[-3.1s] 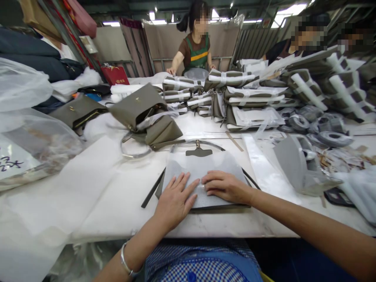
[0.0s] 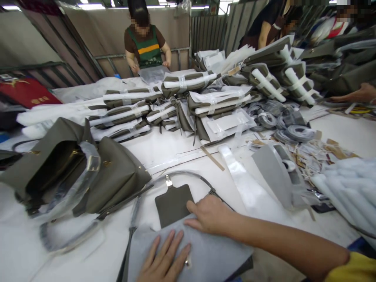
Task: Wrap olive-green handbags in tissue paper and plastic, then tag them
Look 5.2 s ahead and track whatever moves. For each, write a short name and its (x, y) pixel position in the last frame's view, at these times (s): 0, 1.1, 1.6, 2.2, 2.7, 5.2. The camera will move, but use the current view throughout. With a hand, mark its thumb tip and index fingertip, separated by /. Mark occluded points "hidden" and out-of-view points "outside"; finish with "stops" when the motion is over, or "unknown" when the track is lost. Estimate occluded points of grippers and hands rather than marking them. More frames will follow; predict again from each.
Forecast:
olive-green handbag with flap: (183, 243) (183, 262) (184, 265) (185, 261) (184, 263) (186, 253)
translucent tissue paper sheet: (188, 252) (185, 272) (182, 263) stops
left hand: outside/(191, 248) outside/(185, 265) outside outside outside outside
right hand: (186, 225)/(192, 209) (194, 268)/(178, 274) (198, 276)/(179, 279) outside/(189, 265) outside/(189, 264) unknown

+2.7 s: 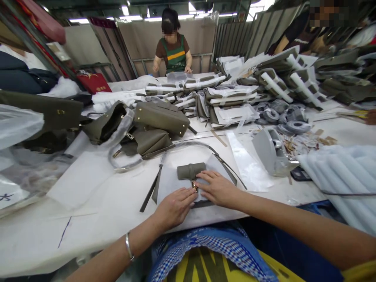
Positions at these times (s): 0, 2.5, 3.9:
right hand: (202, 194)/(194, 184) outside (195, 199)/(185, 184)

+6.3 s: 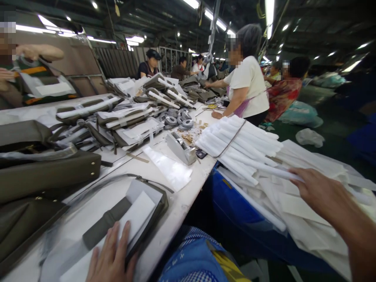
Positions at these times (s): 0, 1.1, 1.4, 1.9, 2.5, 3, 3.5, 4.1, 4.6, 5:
olive-green handbag with flap: (112, 232) (117, 234) (115, 232) (116, 231) (114, 237) (115, 238) (113, 241) (109, 237) (95, 245) (90, 245)
translucent tissue paper sheet: (106, 229) (106, 229) (106, 229) (107, 234) (105, 240) (105, 239) (103, 244) (98, 241) (81, 246) (75, 247)
flat white foam pad: hidden (116, 233) (116, 234) (117, 235) (114, 240) (115, 239) (113, 240) (106, 244) (77, 261) (70, 262)
white foam tube: (282, 172) (146, 239) (159, 225) (177, 204) (162, 204) (162, 203) (127, 260) (119, 267) (103, 261) (104, 256)
right hand: (288, 176)/(283, 172) (158, 236)/(141, 244) (157, 215)/(139, 219) (170, 205)/(165, 201) (164, 204)/(163, 194) (166, 196)/(168, 194) (161, 212)/(162, 206) (149, 215)/(153, 205) (173, 183)/(166, 179) (164, 185)/(162, 187)

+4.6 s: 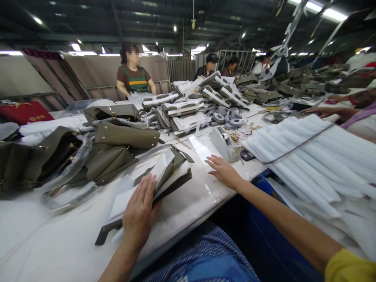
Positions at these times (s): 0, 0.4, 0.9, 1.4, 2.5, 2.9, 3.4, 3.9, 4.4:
olive-green handbag with flap: (148, 188) (145, 186) (144, 187) (150, 187) (148, 198) (147, 196) stops
translucent tissue paper sheet: (141, 184) (138, 183) (137, 184) (145, 185) (143, 197) stops
flat white foam pad: (141, 188) (138, 186) (139, 184) (148, 187) (150, 199) stops
white foam tube: (150, 202) (150, 199) (141, 210) (141, 215) (125, 239) stops
clear plastic strip: (204, 157) (205, 159) (198, 214) hidden (188, 212) (194, 210) (189, 202) (183, 200) (173, 187)
left hand: (157, 196)/(154, 178) (155, 194)/(150, 177) (154, 194)/(151, 177) (156, 198)/(164, 180) (162, 210)/(171, 194) (166, 210)/(170, 194) (166, 210)/(170, 194) (166, 209)/(170, 193) (162, 207)/(169, 191)
right hand: (210, 172)/(205, 166) (202, 170)/(199, 171) (190, 193)/(188, 176) unknown

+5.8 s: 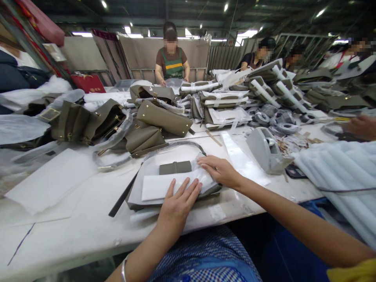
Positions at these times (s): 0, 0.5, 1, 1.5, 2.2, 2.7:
clear plastic strip: (206, 182) (205, 184) (210, 197) (208, 186) (210, 197) (207, 191)
left hand: (191, 198)/(202, 184) (188, 198)/(203, 183) (188, 198)/(204, 185) (190, 199)/(205, 186) (198, 199)/(206, 188) (198, 199)/(205, 189)
right hand: (203, 166)/(197, 165) (223, 214)/(213, 205) (220, 221)/(212, 220) (216, 199)/(210, 198) (221, 220)/(213, 221) (212, 192)/(209, 195)

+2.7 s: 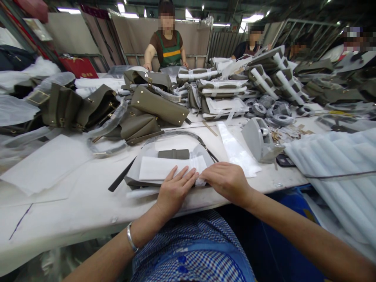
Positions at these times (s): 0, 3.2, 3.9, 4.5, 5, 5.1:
clear plastic strip: (200, 176) hidden (200, 170) (196, 170) stops
piece of clear tape: hidden (284, 163) (232, 184) (196, 174) stops
right hand: (204, 176)/(201, 179) (290, 164)/(284, 167) (233, 187)/(237, 185) (200, 182)/(203, 175) (199, 179)/(201, 171) (199, 180)/(201, 171)

